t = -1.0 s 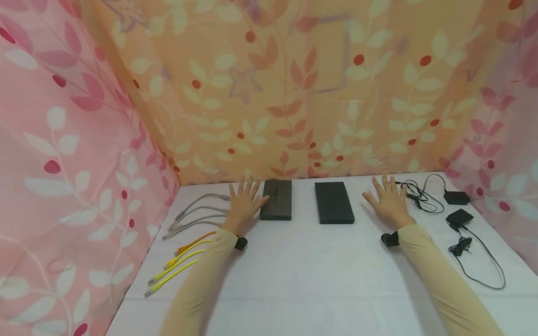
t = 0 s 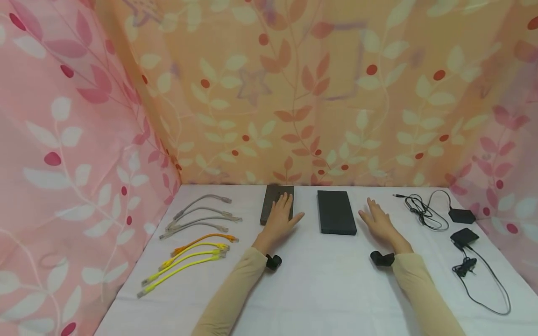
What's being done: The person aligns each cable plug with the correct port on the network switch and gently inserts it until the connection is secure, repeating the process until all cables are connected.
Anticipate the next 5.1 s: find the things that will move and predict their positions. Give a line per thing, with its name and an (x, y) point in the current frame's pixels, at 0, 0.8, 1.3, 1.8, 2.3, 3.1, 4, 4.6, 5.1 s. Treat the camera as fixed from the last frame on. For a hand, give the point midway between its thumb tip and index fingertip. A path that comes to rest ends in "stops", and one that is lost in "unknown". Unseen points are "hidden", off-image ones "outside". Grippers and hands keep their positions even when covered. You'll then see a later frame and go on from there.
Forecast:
black network switch: (336, 212) (336, 212) (335, 212) (333, 214) (331, 215) (326, 217) (326, 217) (327, 221) (328, 222)
left hand: (296, 204) (321, 217) (327, 221) (325, 223) (323, 224) unknown
right hand: (365, 205) (350, 211) (347, 213) (345, 216) (342, 220) (334, 227) (334, 231) (344, 222) (371, 208)

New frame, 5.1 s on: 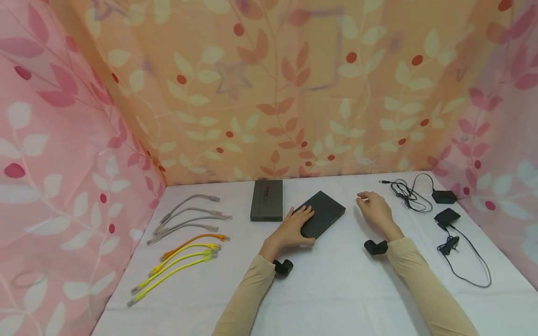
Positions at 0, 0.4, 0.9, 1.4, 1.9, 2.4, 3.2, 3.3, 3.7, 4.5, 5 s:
black power adapter with cord: (413, 196) (413, 196) (416, 196) (417, 197) (417, 197) (414, 199) (405, 208) (405, 210) (402, 212) (401, 218) (401, 219)
right hand: (359, 197) (372, 187) (383, 184) (383, 186) (379, 183) (372, 179) (360, 185) (359, 186) (353, 198) (348, 220) (346, 226)

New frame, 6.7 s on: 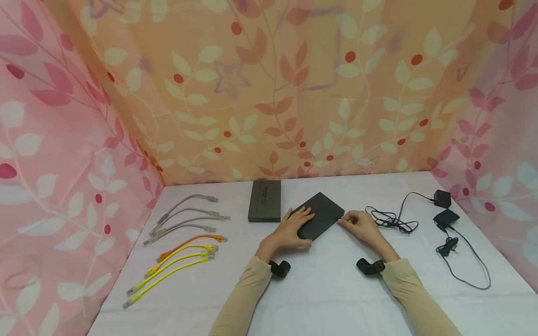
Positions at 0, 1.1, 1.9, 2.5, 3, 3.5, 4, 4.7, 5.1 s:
black network switch: (316, 216) (315, 217) (316, 219) (318, 219) (322, 223) stops
black power adapter with cord: (397, 221) (395, 222) (395, 221) (395, 221) (396, 222) (394, 219) (388, 214) (386, 214) (382, 210)
left hand: (313, 229) (311, 232) (315, 234) (322, 237) (331, 242) (337, 249) (344, 253) (330, 232) (309, 216)
right hand: (341, 224) (339, 221) (343, 214) (338, 214) (337, 213) (334, 209) (331, 207) (334, 207) (334, 220)

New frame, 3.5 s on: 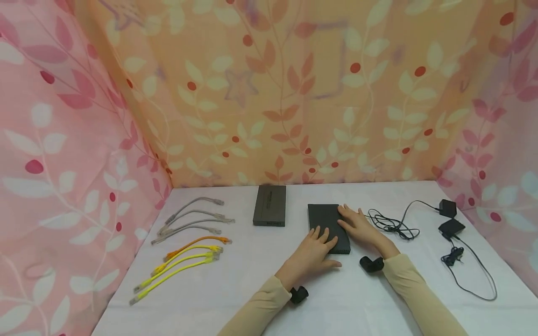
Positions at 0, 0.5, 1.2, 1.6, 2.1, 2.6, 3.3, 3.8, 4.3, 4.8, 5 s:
black power adapter with cord: (397, 225) (391, 220) (389, 220) (385, 214) stops
left hand: (340, 254) (347, 257) (333, 237) (313, 220) (303, 217) (303, 217) unknown
right hand: (338, 215) (335, 212) (338, 213) (338, 225) (329, 237) (330, 235) (333, 232) (333, 231) (340, 232) (332, 231) (329, 229)

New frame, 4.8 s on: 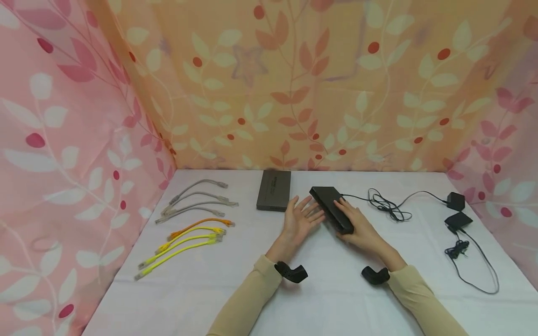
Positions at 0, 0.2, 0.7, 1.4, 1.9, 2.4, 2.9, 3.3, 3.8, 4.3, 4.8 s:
orange ethernet cable: (200, 222) (200, 222) (200, 222) (200, 222) (200, 222) (199, 222) (201, 222) (202, 218) (211, 219) (229, 224) (249, 228)
left hand: (305, 197) (305, 196) (314, 199) (300, 214) (260, 220) (223, 223) (226, 222) (224, 210) (235, 214) (254, 217) (274, 225)

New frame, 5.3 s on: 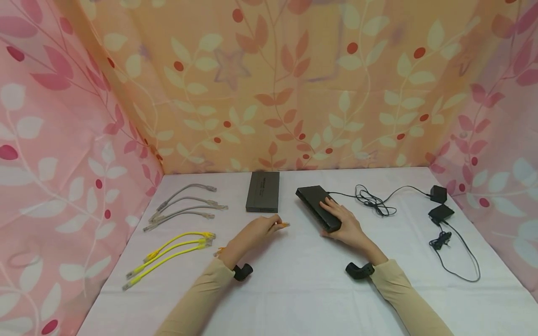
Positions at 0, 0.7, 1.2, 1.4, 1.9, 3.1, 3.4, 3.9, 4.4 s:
orange ethernet cable: (251, 235) (272, 238) (283, 239) (286, 239) (291, 240) (294, 238) stops
left hand: (280, 229) (305, 234) (316, 234) (319, 234) (323, 232) (328, 227) (327, 228) (319, 230) (302, 228)

